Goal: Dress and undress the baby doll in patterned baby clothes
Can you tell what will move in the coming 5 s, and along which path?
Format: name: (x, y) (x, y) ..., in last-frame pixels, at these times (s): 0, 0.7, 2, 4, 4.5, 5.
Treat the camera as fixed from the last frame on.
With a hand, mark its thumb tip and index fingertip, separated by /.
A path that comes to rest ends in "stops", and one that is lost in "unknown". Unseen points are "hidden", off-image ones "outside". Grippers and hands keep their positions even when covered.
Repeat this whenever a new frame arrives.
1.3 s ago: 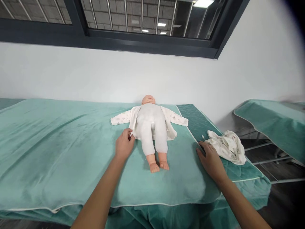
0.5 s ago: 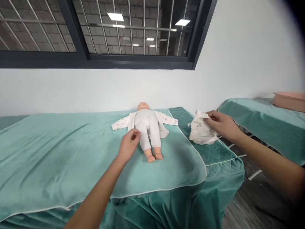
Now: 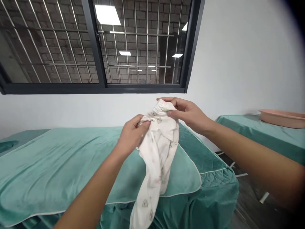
patterned baby pants: (158, 149) (158, 173) (159, 159) (154, 162) (152, 156) (150, 152)
left hand: (151, 121)/(152, 123) (160, 140)/(160, 140) (162, 150)/(164, 147) (155, 145)/(156, 141) (152, 139)/(153, 136) (147, 140)/(148, 139)
right hand: (167, 115)/(172, 113) (171, 97)/(176, 101) (166, 130)/(160, 129) (165, 148)/(164, 147) (162, 142)/(162, 140) (156, 136)/(154, 134)

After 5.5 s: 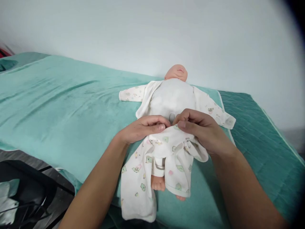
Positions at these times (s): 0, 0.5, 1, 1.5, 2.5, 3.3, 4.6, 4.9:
patterned baby pants: (160, 156) (161, 156) (164, 157) (161, 160) (169, 156) (181, 190) (167, 176) (160, 171)
left hand: (166, 128)/(172, 128) (168, 129)/(166, 127) (164, 122)/(162, 125) (161, 121)/(158, 122) (167, 129)/(163, 126) (179, 196)/(170, 189) (143, 165)/(143, 152) (140, 142)/(141, 135)
right hand: (180, 123)/(184, 129) (184, 114)/(183, 120) (180, 121)/(180, 119) (165, 143)/(163, 135) (170, 140)/(165, 130) (170, 155)/(168, 148) (164, 162)/(168, 154) (166, 164)/(166, 154)

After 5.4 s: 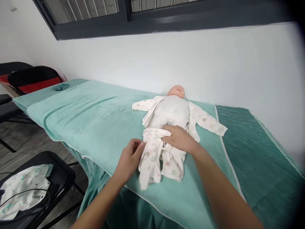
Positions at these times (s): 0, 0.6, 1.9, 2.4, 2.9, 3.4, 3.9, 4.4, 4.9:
patterned baby pants: (160, 155) (160, 151) (163, 149) (163, 148) (164, 152) (164, 144) (165, 140) (164, 142) (166, 143)
left hand: (145, 142)/(145, 143) (147, 134)/(146, 135) (143, 149)/(144, 149) (143, 132)/(145, 131) (154, 135)/(157, 133) (157, 114)/(153, 117) (155, 106)/(152, 109) (156, 110)/(156, 111) (155, 110)/(158, 111)
right hand: (166, 137)/(169, 138) (165, 138)/(168, 138) (166, 134)/(167, 136) (164, 134)/(165, 132) (162, 139)/(165, 138) (169, 122)/(171, 126) (186, 113)/(186, 119) (184, 123)/(185, 124) (186, 113)/(188, 116)

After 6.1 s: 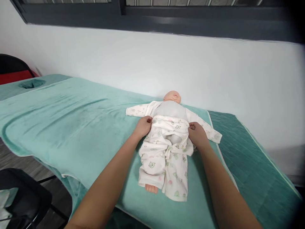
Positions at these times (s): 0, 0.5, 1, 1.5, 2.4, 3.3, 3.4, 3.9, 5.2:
patterned baby pants: (166, 154) (166, 153) (165, 153) (165, 153) (165, 152) (166, 157) (166, 157) (165, 149) (165, 145)
left hand: (152, 125)/(155, 123) (159, 127)/(162, 123) (161, 124)/(163, 119) (157, 123)/(159, 119) (155, 114)/(154, 116) (165, 122)/(164, 120) (164, 121)/(163, 120) (162, 106)/(161, 109) (167, 103)/(165, 106)
right hand: (186, 128)/(187, 126) (183, 127)/(183, 123) (185, 124)/(185, 122) (186, 126)/(186, 123) (189, 121)/(188, 120) (176, 125)/(181, 121) (175, 125)/(181, 122) (178, 109)/(182, 114) (183, 107)/(182, 112)

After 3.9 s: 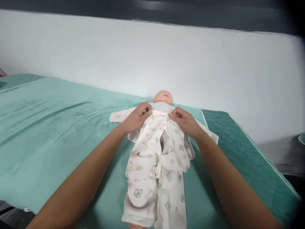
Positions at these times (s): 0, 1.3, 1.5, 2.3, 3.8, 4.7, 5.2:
patterned baby pants: (157, 162) (158, 157) stops
patterned baby shirt: (190, 146) (190, 146) (190, 146) (190, 146) (190, 136) (192, 136) (194, 123)
left hand: (151, 112)/(150, 114) (157, 107)/(155, 110) (156, 102)/(153, 107) (144, 121)/(146, 111) (121, 131)/(123, 127) (136, 134)/(139, 134) (144, 110)/(145, 112)
right hand: (170, 114)/(175, 119) (176, 111)/(175, 116) (176, 108)/(174, 112) (178, 112)/(170, 108) (190, 134)/(188, 135) (205, 135)/(206, 134) (182, 133)/(179, 129)

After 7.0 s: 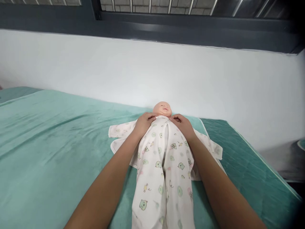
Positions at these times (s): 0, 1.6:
patterned baby pants: (164, 167) (170, 171)
left hand: (155, 118)/(158, 117) (156, 142)/(156, 136)
right hand: (171, 118)/(171, 120) (181, 143)/(176, 138)

